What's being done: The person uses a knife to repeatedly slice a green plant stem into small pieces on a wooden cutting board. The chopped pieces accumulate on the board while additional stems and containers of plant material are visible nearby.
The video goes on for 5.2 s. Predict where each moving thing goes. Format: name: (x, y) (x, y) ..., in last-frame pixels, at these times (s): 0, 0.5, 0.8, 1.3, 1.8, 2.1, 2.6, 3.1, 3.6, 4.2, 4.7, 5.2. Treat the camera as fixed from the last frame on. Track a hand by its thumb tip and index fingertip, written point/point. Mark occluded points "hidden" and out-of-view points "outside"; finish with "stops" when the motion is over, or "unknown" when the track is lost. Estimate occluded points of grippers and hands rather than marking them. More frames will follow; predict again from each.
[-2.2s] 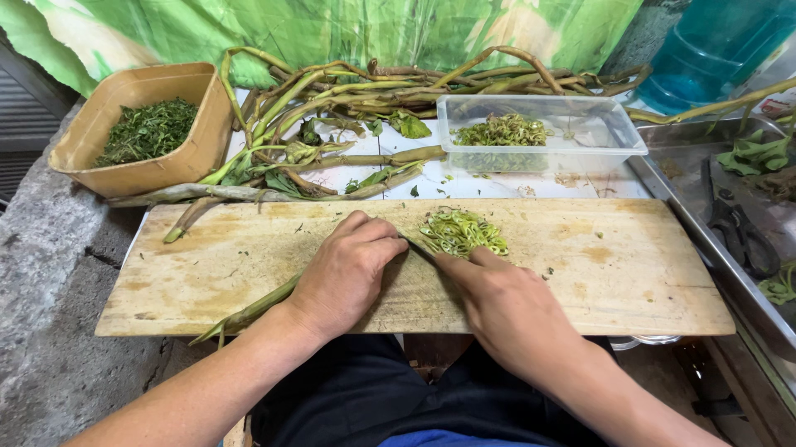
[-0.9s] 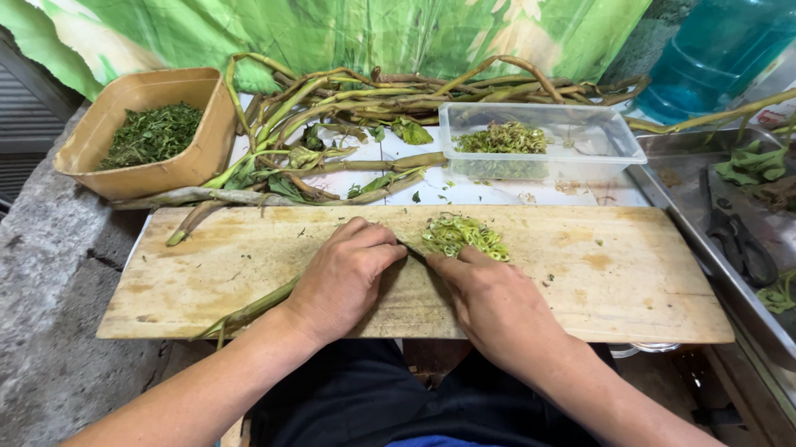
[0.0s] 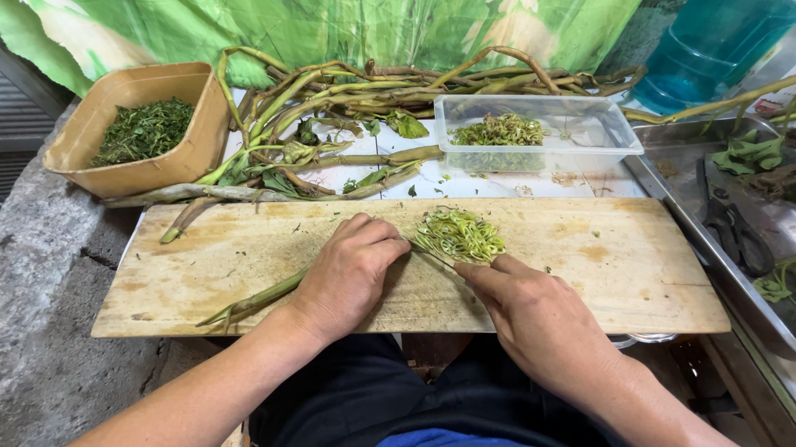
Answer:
small kitchen knife: (442, 262) (418, 247) (438, 250) (432, 259) (419, 252) (435, 261) (426, 258) (439, 253) (432, 261) (416, 254) (434, 261) (412, 250)
left hand: (389, 258)/(405, 245) (388, 258)/(404, 244) (383, 262)/(402, 248) (385, 257)/(400, 249) (391, 257)/(399, 247) (385, 259)/(397, 250) (385, 259)/(397, 251) (383, 258)/(393, 249) (379, 259)/(392, 251) stops
right hand: (484, 295)/(460, 263) (449, 275)/(434, 251) (471, 281)/(457, 250) (473, 292)/(450, 265) (449, 279)/(438, 256) (479, 292)/(454, 262) (457, 289)/(441, 261) (471, 279)/(454, 254) (477, 294)/(451, 262) (449, 282)/(436, 255) (481, 297)/(452, 263) (442, 276)/(427, 255)

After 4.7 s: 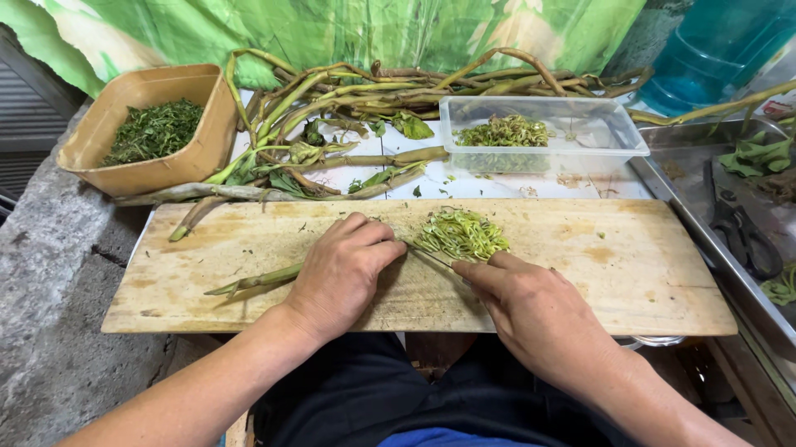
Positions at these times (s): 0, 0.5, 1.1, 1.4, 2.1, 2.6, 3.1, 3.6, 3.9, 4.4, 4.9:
small kitchen knife: (438, 261) (416, 249) (437, 258) (438, 260) (437, 258) (437, 258) (414, 250) (429, 255) (430, 257) (408, 247) (439, 257)
right hand: (485, 296)/(456, 263) (445, 275)/(431, 254) (481, 288)/(460, 264) (486, 293)/(459, 263) (480, 288)/(457, 260) (486, 290)/(458, 263) (445, 274)/(434, 254) (475, 286)/(454, 262) (476, 289)/(450, 261) (447, 273)/(428, 252) (482, 290)/(457, 260)

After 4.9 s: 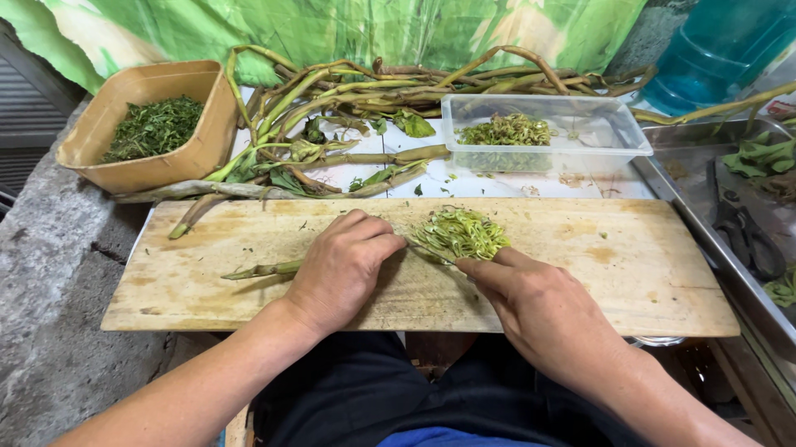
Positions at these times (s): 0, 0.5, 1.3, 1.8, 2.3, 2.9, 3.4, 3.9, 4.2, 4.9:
small kitchen knife: (440, 257) (411, 246) (435, 254) (425, 252) (437, 253) (433, 254) (428, 253) (439, 262) (424, 255) (433, 257)
right hand: (483, 291)/(458, 261) (441, 271)/(429, 249) (480, 277)/(454, 250) (463, 282)/(446, 256) (477, 285)/(456, 257) (472, 284)/(452, 256) (470, 281)/(448, 254) (486, 294)/(456, 263) (457, 283)/(440, 260) (481, 287)/(452, 258)

